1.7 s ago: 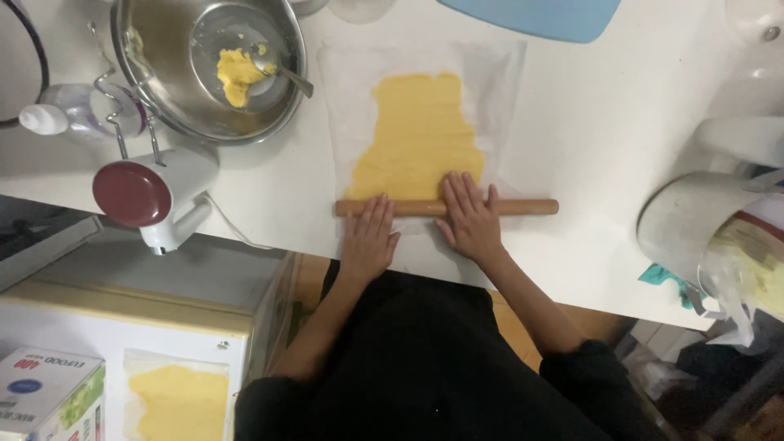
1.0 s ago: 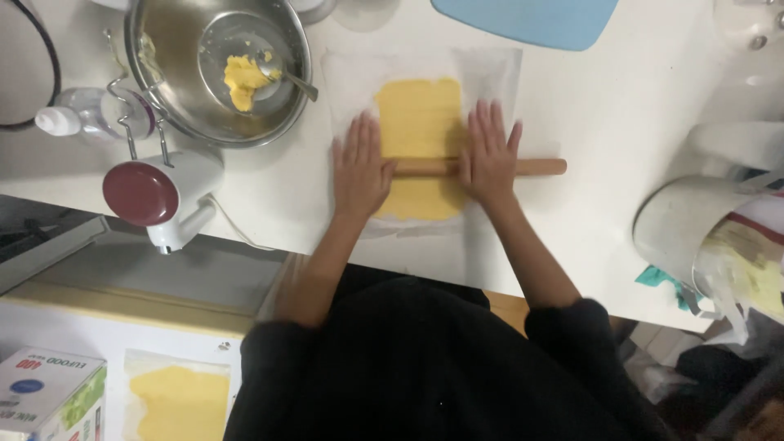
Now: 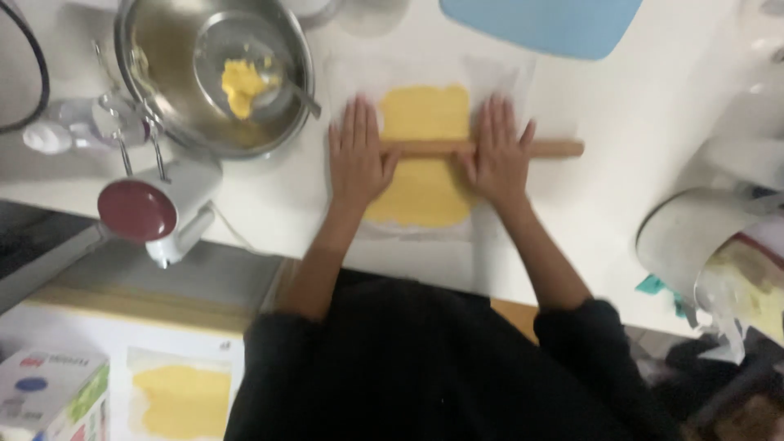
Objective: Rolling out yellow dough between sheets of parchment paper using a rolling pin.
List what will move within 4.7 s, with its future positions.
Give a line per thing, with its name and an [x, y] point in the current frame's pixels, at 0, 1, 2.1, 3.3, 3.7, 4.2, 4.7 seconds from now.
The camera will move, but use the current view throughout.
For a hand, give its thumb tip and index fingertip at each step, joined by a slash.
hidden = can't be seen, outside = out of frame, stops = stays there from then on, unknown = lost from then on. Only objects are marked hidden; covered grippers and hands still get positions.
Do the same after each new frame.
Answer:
wooden rolling pin: [463, 148] [474, 80] [497, 160] [423, 219] [465, 174] [454, 200] [452, 201]
left hand: [398, 145]/[367, 102] [399, 39]/[378, 2] [401, 210]/[429, 198] [357, 204]/[368, 195] [404, 178]/[404, 156] [397, 194]/[393, 158] [392, 164]/[392, 118]
right hand: [458, 146]/[488, 101] [477, 35]/outside [527, 172]/[527, 155] [504, 197]/[501, 179] [529, 136]/[534, 136] [501, 190]/[522, 158] [503, 159]/[520, 130]

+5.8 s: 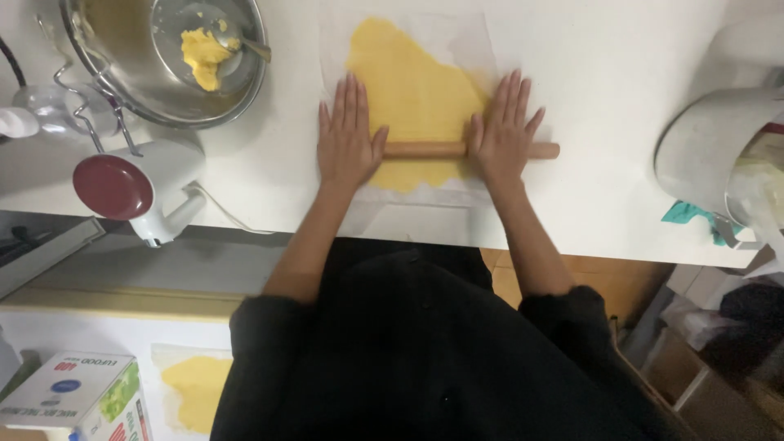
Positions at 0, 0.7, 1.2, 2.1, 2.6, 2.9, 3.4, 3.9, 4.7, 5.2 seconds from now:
wooden rolling pin: [441, 151] [444, 98] [446, 74] [446, 26] [442, 6] [440, 51] [436, 164] [441, 103] [434, 88] [442, 80]
left hand: [386, 127]/[358, 83] [388, 80]/[362, 30] [375, 66]/[354, 18] outside outside [356, 69]/[341, 26] [357, 177]/[362, 156] [394, 72]/[360, 19] [389, 49]/outside [370, 91]/[363, 70]
right hand: [477, 115]/[509, 78] [448, 90]/[471, 45] [458, 76]/[480, 31] outside outside [475, 69]/[492, 30] [474, 171]/[473, 146] [459, 67]/[494, 25] [458, 58]/[491, 15] [472, 91]/[480, 58]

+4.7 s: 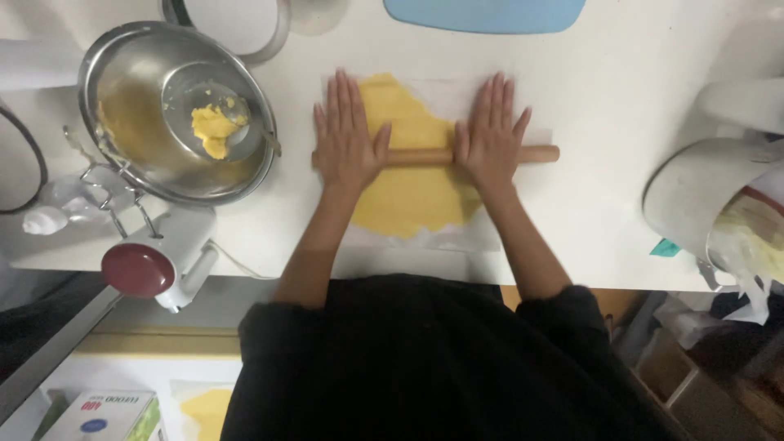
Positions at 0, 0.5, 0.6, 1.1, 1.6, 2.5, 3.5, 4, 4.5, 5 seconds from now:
wooden rolling pin: [435, 157] [442, 150] [442, 150] [432, 155] [434, 172] [480, 189] [502, 212] [551, 173] [436, 212] [460, 183]
left hand: [391, 122]/[351, 78] [372, 163]/[366, 144] [371, 159]/[376, 144] [433, 232]/[445, 209] [438, 243]/[442, 220] [415, 234]/[431, 216] [424, 234]/[421, 200] [446, 248]/[462, 219] [374, 218]/[338, 184] [377, 221]/[338, 185]
right hand: [458, 125]/[491, 84] [472, 157]/[480, 127] [472, 162]/[474, 142] [423, 162]/[417, 139] [404, 177]/[402, 161] [434, 197]/[429, 170] [442, 197]/[443, 173] [512, 130]/[525, 109] [375, 197]/[367, 175] [431, 121]/[445, 100]

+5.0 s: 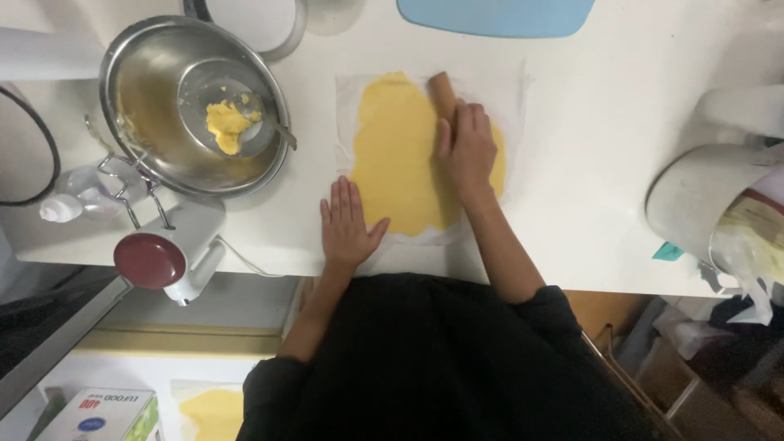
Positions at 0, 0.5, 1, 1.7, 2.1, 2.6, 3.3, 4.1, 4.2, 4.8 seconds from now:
wooden rolling pin: [472, 180] [481, 193] [483, 214] [538, 197] [482, 193] [455, 201] [448, 197] [488, 216] [504, 204] [483, 204]
left hand: [387, 219]/[350, 183] [389, 224]/[359, 186] [468, 263]/[471, 233] [450, 255]/[449, 220] [438, 261]/[428, 223] [389, 216]/[366, 184] [371, 169]/[344, 132] [389, 224]/[353, 192] [389, 224]/[353, 193] [381, 213]/[355, 184]
right hand: [444, 120]/[458, 101] [434, 157]/[440, 144] [436, 186]/[441, 175] [483, 176]/[483, 159] [429, 169]/[426, 157] [415, 139]/[425, 126] [440, 132]/[453, 128] [443, 158]/[454, 142] [464, 144]/[476, 132] [448, 135]/[460, 128]

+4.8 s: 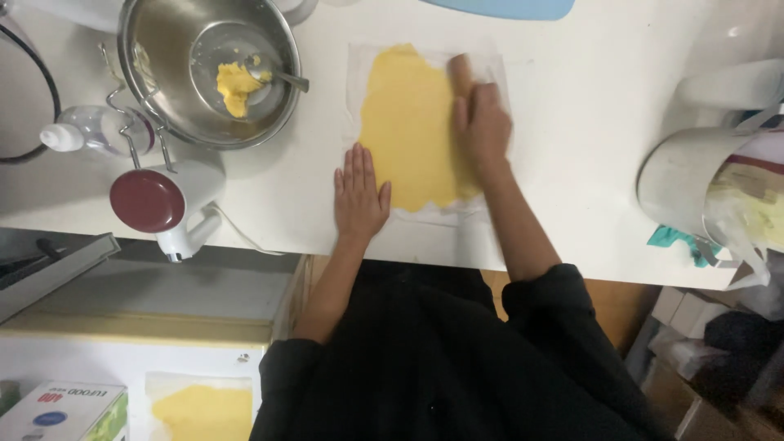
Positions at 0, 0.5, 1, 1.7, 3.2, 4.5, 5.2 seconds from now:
wooden rolling pin: [490, 169] [493, 172] [536, 167] [505, 166] [460, 179] [465, 177] [477, 152]
left hand: [388, 181]/[364, 148] [392, 181]/[364, 148] [482, 224]/[489, 188] [487, 241]/[496, 207] [397, 187]/[352, 148] [391, 171]/[377, 140] [383, 131]/[369, 101]
right hand: [458, 99]/[470, 92] [455, 108]/[466, 100] [477, 166]/[471, 145] [447, 155]/[445, 142] [409, 135]/[418, 123] [418, 137]/[424, 124] [453, 84]/[466, 83]

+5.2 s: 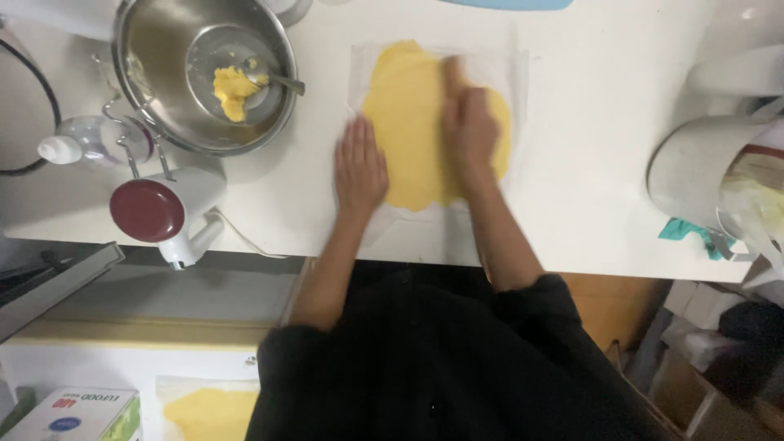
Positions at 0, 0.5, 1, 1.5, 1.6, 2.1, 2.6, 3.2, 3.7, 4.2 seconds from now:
wooden rolling pin: [474, 169] [457, 165] [456, 194] [467, 200] [471, 201] [520, 190] [560, 168] [585, 188] [520, 165] [492, 173]
yellow dough between parchment sheets: [430, 130] [430, 130] [430, 130] [430, 130] [430, 130] [430, 130] [430, 130] [437, 132] [460, 144] [459, 136]
left hand: [380, 150]/[365, 120] [381, 104]/[369, 63] [396, 129]/[384, 92] [418, 174]/[385, 138] [419, 185]/[385, 147] [440, 209]/[431, 170] [469, 241]/[470, 211] [468, 149]/[456, 102] [447, 157]/[414, 131] [445, 175]/[427, 133]
right hand: [449, 102]/[462, 101] [449, 97]/[463, 93] [420, 134]/[432, 125] [424, 174]/[434, 164] [425, 169]/[433, 154] [484, 148]/[488, 140] [507, 133]/[516, 115] [568, 147]/[595, 131] [490, 158]/[500, 127] [500, 181]/[527, 151]

